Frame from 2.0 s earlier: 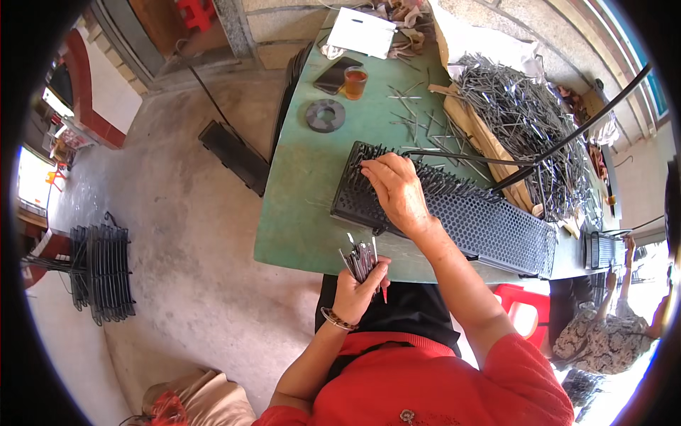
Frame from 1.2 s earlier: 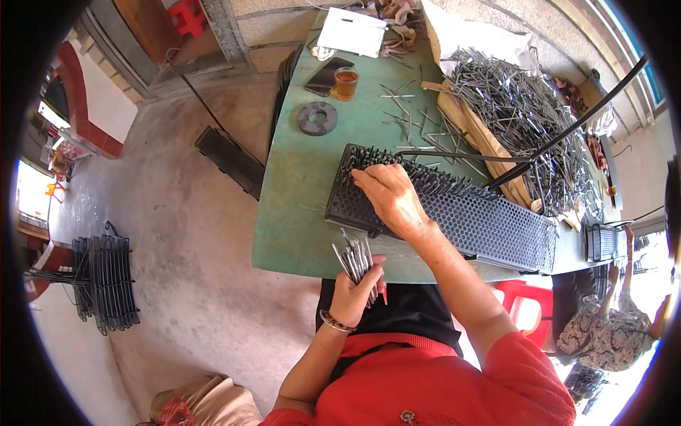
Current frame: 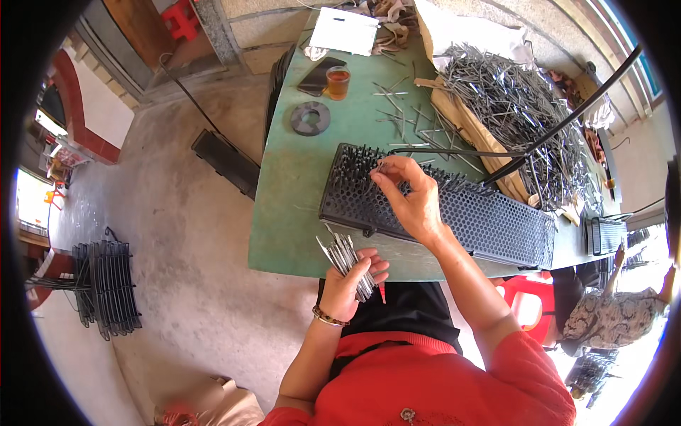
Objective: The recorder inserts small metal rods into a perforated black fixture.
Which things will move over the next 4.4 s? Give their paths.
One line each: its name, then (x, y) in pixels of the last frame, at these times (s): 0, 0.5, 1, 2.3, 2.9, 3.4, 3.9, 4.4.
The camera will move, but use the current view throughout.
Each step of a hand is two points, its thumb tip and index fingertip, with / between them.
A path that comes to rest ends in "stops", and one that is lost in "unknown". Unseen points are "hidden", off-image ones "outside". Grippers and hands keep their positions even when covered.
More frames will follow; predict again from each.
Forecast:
right hand: (376, 180)/(382, 164) (368, 184)/(364, 163) (370, 193)/(367, 178) (396, 175)/(394, 167) (390, 181)/(390, 171) (391, 187)/(389, 176) (385, 188)/(383, 170) (383, 189)/(379, 173)

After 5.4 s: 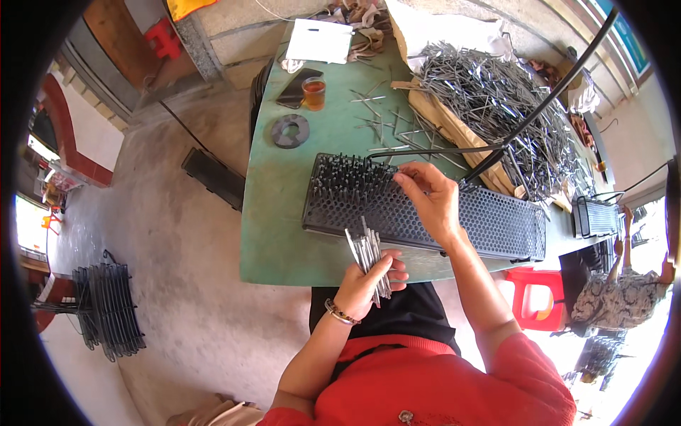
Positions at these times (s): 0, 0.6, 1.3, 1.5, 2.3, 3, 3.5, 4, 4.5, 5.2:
right hand: (398, 181)/(403, 170) (389, 187)/(392, 176) (384, 197)/(381, 179) (382, 199)/(379, 183) (393, 203)/(396, 189) (409, 180)/(411, 171) (398, 184)/(400, 171) (399, 190)/(395, 169) (386, 243)/(389, 243) (385, 185)/(386, 174)

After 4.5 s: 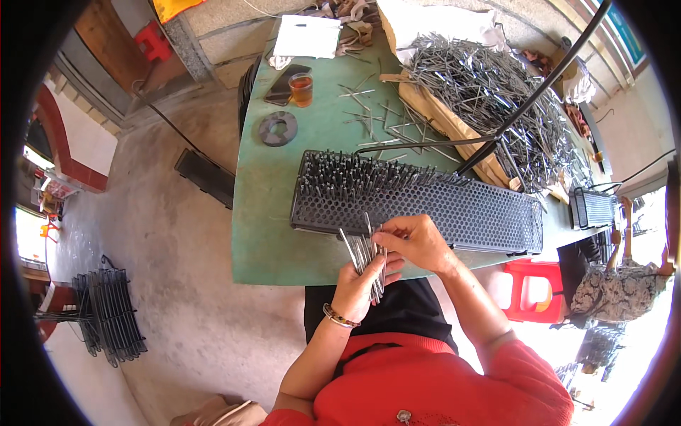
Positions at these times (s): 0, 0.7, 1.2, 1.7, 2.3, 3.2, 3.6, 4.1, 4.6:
right hand: (376, 240)/(380, 240) (374, 181)/(375, 169) (367, 191)/(366, 177) (373, 243)/(374, 232) (403, 175)/(404, 167) (395, 182)/(398, 165) (393, 187)/(395, 163) (391, 198)/(387, 183) (381, 228)/(380, 227)

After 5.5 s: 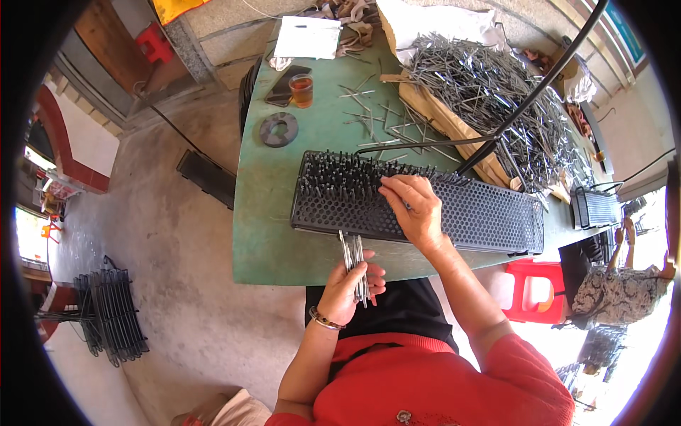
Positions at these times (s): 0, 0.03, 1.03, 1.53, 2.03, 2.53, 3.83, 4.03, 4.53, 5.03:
bundle of thin metal rods: (354, 261) (355, 261) (361, 260) (353, 257) (337, 257) (315, 262) (321, 263) (321, 263) (323, 263) (329, 255)
small bunch of metal rods: hidden hidden hidden hidden (345, 242) (318, 180) (307, 179) hidden hidden hidden
left hand: (362, 265)/(371, 256) (363, 265)/(372, 255) (367, 264)/(378, 255) (360, 261)/(374, 253) (343, 260)/(360, 257) (319, 258)/(332, 252) (328, 260)/(341, 255) (329, 260)/(342, 255) (330, 260)/(343, 255) (336, 263)/(354, 261)
right hand: (388, 189)/(390, 178) (386, 191)/(388, 180) (385, 196)/(385, 183) (389, 196)/(390, 182) (343, 243)/(345, 244) (322, 171)/(324, 164) (310, 186)/(308, 170) (307, 193)/(303, 178) (309, 190)/(308, 181) (328, 247)/(338, 248)

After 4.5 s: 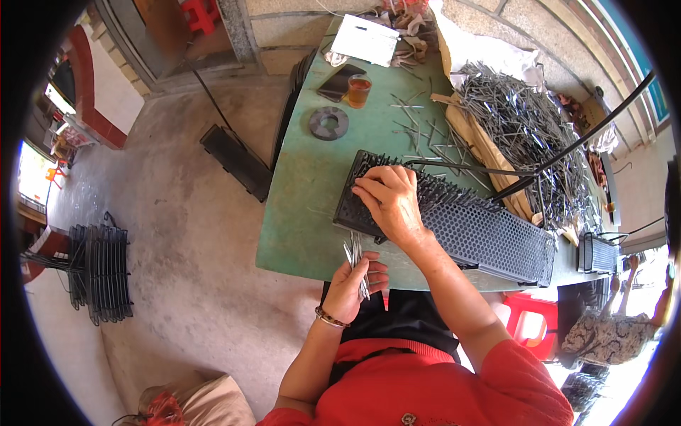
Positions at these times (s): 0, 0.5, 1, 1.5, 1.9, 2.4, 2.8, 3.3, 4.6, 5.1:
bundle of thin metal rods: (355, 262) (367, 255) (355, 253) (357, 257) (358, 257) (363, 257) (363, 253) (387, 260) (380, 270) (383, 276)
small bunch of metal rods: hidden (374, 238) (389, 200) (387, 193) (384, 194) hidden hidden hidden hidden hidden
left hand: (364, 260)/(375, 257) (373, 263)/(389, 265) (363, 250)/(376, 246) (365, 255)/(377, 252) (364, 256)/(377, 253) (370, 258)/(383, 256) (372, 260)/(386, 258) (394, 276)/(406, 280) (388, 270)/(401, 266) (385, 266)/(403, 267)
right hand: (362, 188)/(363, 179) (371, 246)/(377, 249) (396, 190)/(397, 183) (394, 187)/(399, 176) (383, 198)/(387, 185) (381, 201)/(383, 188) (382, 207)/(384, 192) (386, 249)/(383, 251) (399, 201)/(402, 182) (391, 246)/(393, 234)

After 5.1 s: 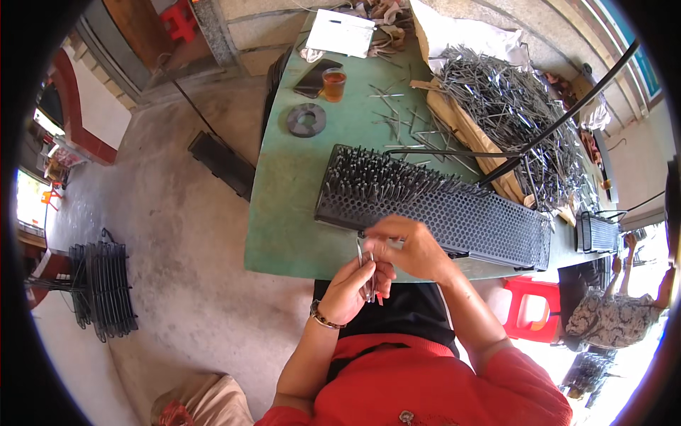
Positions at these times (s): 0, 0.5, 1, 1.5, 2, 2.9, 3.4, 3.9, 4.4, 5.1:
bundle of thin metal rods: (367, 271) (402, 206) (399, 188) hidden hidden hidden hidden hidden hidden hidden
left hand: (369, 260)/(388, 260) (379, 267)/(384, 247) (370, 264)/(376, 253) unknown
right hand: (373, 240)/(375, 227) (406, 196)/(403, 190) (401, 182)/(403, 173) (391, 198)/(392, 179) (397, 197)/(394, 176) (504, 248)/(509, 242) (494, 255)/(502, 245) (490, 258)/(498, 247) stops

